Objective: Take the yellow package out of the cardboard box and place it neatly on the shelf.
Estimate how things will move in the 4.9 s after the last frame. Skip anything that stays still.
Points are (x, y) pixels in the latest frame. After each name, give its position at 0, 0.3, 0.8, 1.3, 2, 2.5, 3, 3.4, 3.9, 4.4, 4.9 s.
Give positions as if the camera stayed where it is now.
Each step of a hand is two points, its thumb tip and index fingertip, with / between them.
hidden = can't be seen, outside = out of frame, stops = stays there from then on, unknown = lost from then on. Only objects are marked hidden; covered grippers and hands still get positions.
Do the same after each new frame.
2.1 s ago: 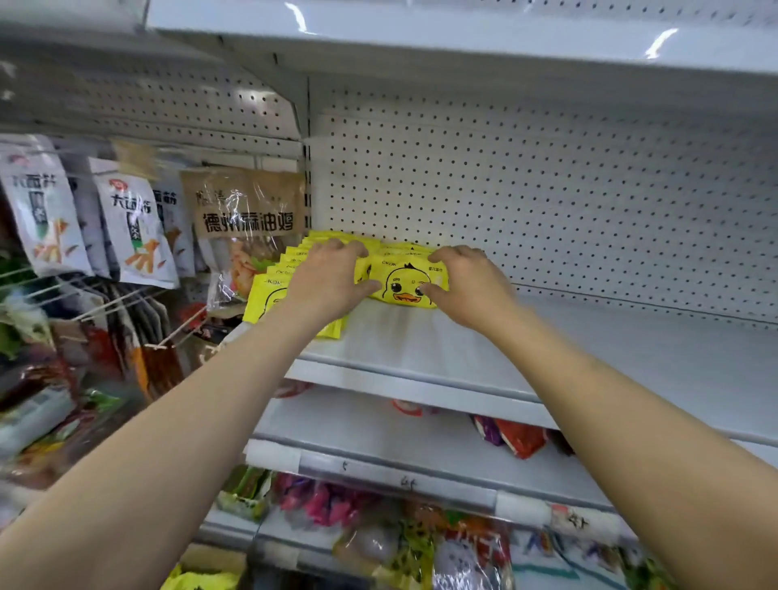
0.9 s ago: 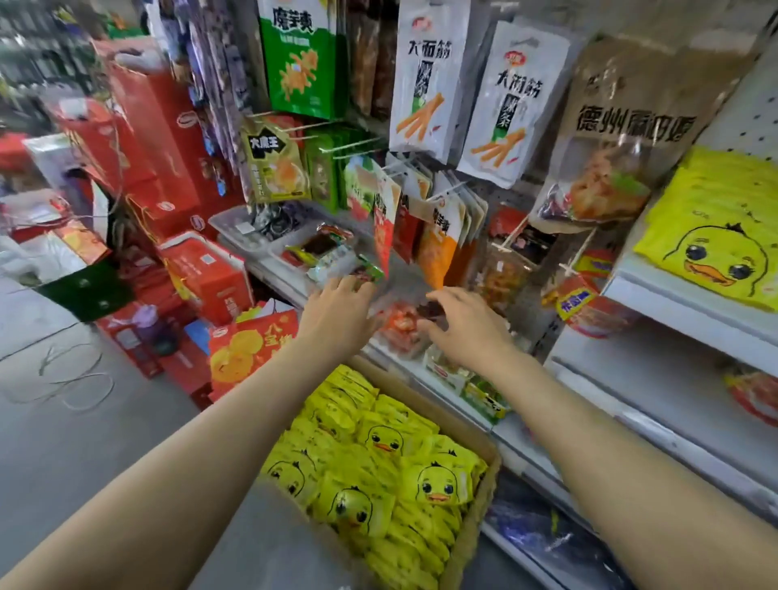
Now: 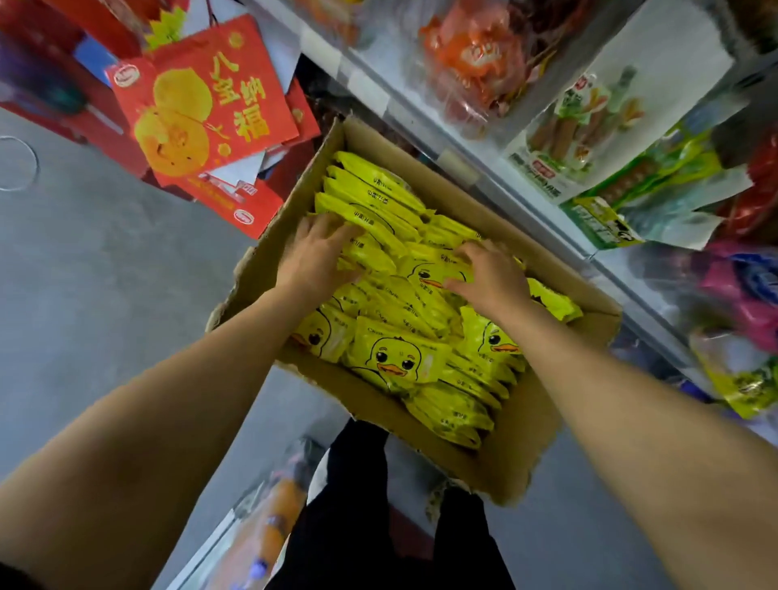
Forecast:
yellow duck wipes package: (363, 253) (358, 266) (428, 318) outside hidden hidden hidden hidden hidden hidden hidden
yellow duck wipes package: (435, 271) (433, 274) (475, 271) (765, 327) hidden hidden hidden hidden hidden hidden hidden
left hand: (356, 278)/(360, 229) (344, 268)/(343, 243) (422, 308)/(408, 301) outside unknown
right hand: (441, 284)/(456, 256) (447, 288)/(458, 268) (515, 302)/(525, 291) outside unknown

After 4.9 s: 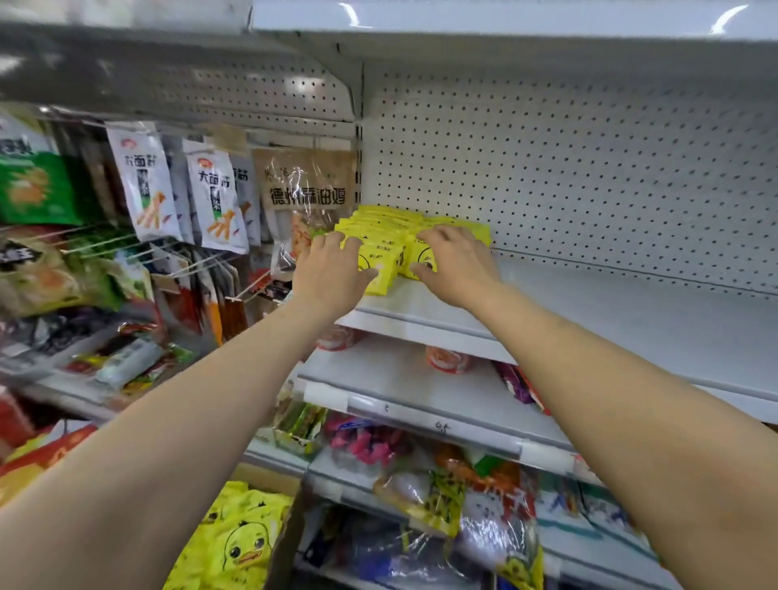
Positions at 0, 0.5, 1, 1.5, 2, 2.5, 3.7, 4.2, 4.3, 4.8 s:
yellow duck wipes package: hidden (125, 523) (125, 523) (125, 523) (130, 531) (133, 530) (302, 345) (418, 331) (433, 324) (439, 281)
yellow duck wipes package: hidden (207, 506) (207, 506) (207, 506) (199, 511) (188, 504) (353, 316) (452, 270) (473, 266) (550, 261)
left hand: (375, 269)/(355, 243) (186, 331)/(162, 300) (98, 404)/(90, 387) (118, 512)/(118, 495) (117, 531)/(125, 512) (126, 537)/(113, 532) (312, 322)/(319, 339) (417, 329)/(414, 316) (429, 323)/(439, 311) (447, 277)/(441, 252)
right hand: (411, 264)/(420, 233) (236, 327)/(243, 293) (137, 392)/(148, 371) (177, 503)/(196, 486) (192, 511)/(205, 488) (190, 490)/(191, 486) (356, 290)/(341, 285) (461, 276)/(479, 232) (487, 272)/(501, 237) (551, 260)/(563, 241)

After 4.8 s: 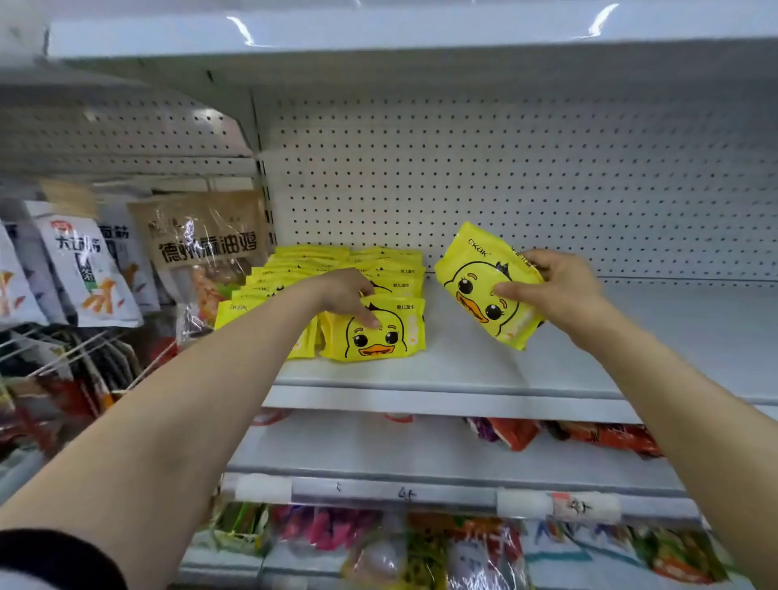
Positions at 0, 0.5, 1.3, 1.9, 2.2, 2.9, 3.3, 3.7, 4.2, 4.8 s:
yellow duck wipes package: (374, 328) (374, 312) hidden hidden hidden hidden hidden hidden hidden hidden
yellow duck wipes package: (490, 286) (472, 273) (383, 320) stops
left hand: (383, 323)/(373, 291) (375, 314)/(371, 281) (319, 331)/(312, 287) (318, 333)/(311, 292) (319, 331)/(311, 290) (218, 368)/(206, 305) outside outside outside outside
right hand: (492, 292)/(500, 270) (472, 275)/(480, 254) (379, 318)/(382, 290) (363, 329)/(356, 284) (363, 329)/(358, 286) (281, 353)/(275, 306) (27, 499)/(28, 426) outside outside outside

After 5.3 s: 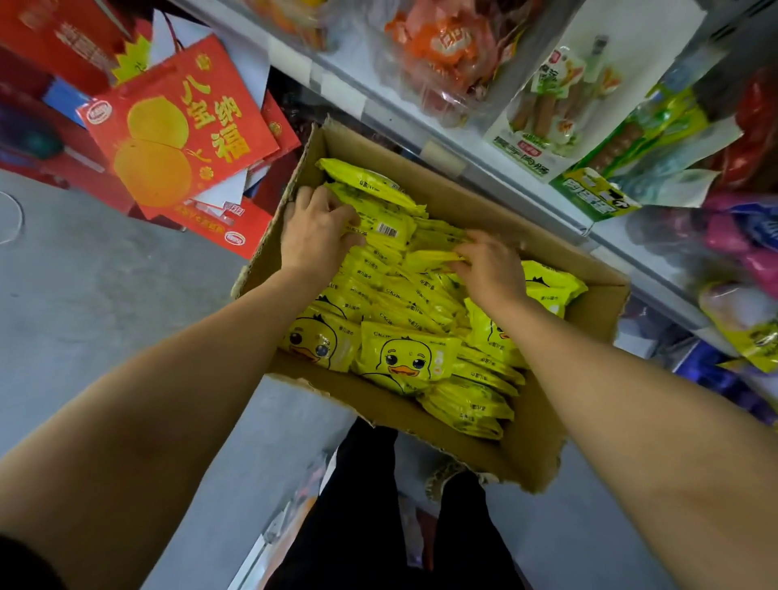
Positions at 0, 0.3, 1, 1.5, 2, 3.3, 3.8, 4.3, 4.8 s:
yellow duck wipes package: (374, 224) (374, 223) (376, 223) (436, 272) outside hidden hidden hidden hidden
yellow duck wipes package: (434, 260) (431, 267) (432, 273) (534, 273) outside hidden hidden hidden hidden
left hand: (361, 239)/(352, 224) (378, 235)/(355, 226) (367, 239)/(364, 220) (415, 231)/(411, 252) outside unknown
right hand: (452, 264)/(454, 258) (450, 269)/(446, 261) (455, 275)/(447, 261) (578, 267)/(579, 290) outside unknown

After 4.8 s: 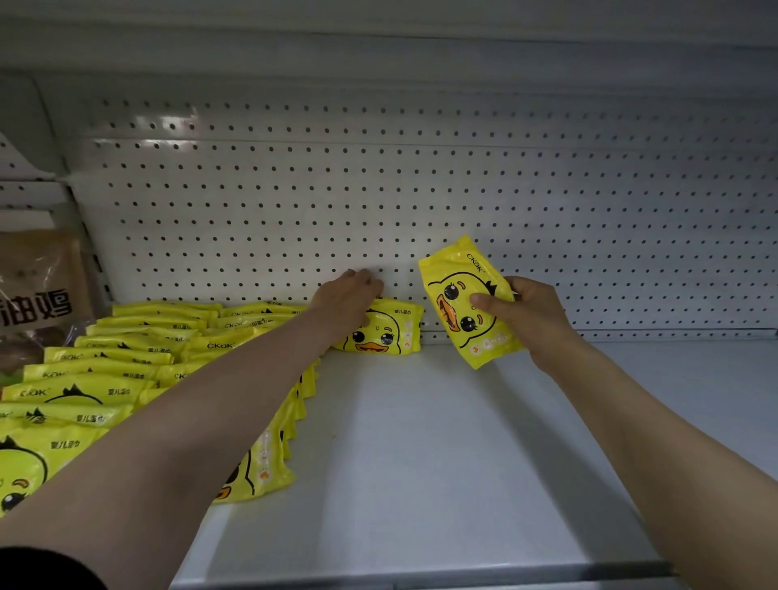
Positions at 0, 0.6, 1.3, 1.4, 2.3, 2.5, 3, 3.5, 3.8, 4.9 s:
yellow duck wipes package: (470, 302) (463, 301) (380, 340) (374, 341) (367, 333) (373, 337) stops
left hand: (363, 318)/(371, 292) (371, 306)/(362, 292) (360, 333)/(357, 311) (350, 331)/(347, 315) (340, 321)/(334, 292) (319, 349)/(317, 295) outside unknown
right hand: (472, 297)/(478, 291) (467, 295)/(473, 287) (377, 341)/(378, 315) (373, 341)/(374, 313) (394, 337)/(400, 294) (386, 343)/(390, 301) outside/(197, 497) outside outside outside

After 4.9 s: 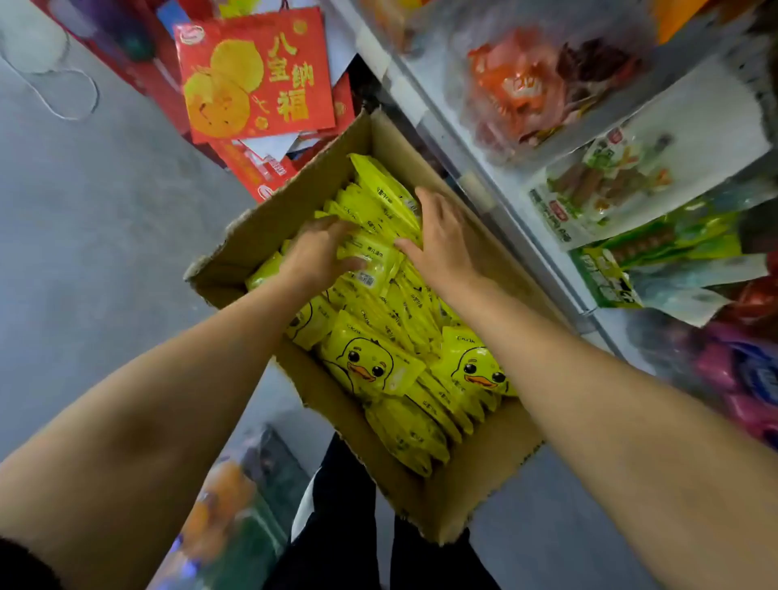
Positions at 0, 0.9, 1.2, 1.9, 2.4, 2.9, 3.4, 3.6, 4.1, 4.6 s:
yellow duck wipes package: (367, 260) (358, 273) (363, 271) (375, 308) (636, 539) hidden hidden hidden hidden hidden
yellow duck wipes package: (389, 192) (389, 200) (423, 255) (484, 289) outside hidden hidden hidden hidden hidden
left hand: (366, 266)/(354, 229) (356, 293)/(350, 243) (354, 309)/(352, 238) (378, 311)/(368, 297) outside/(583, 485) unknown
right hand: (397, 243)/(422, 195) (395, 240)/(405, 203) (427, 266)/(433, 261) (474, 301)/(496, 293) outside unknown

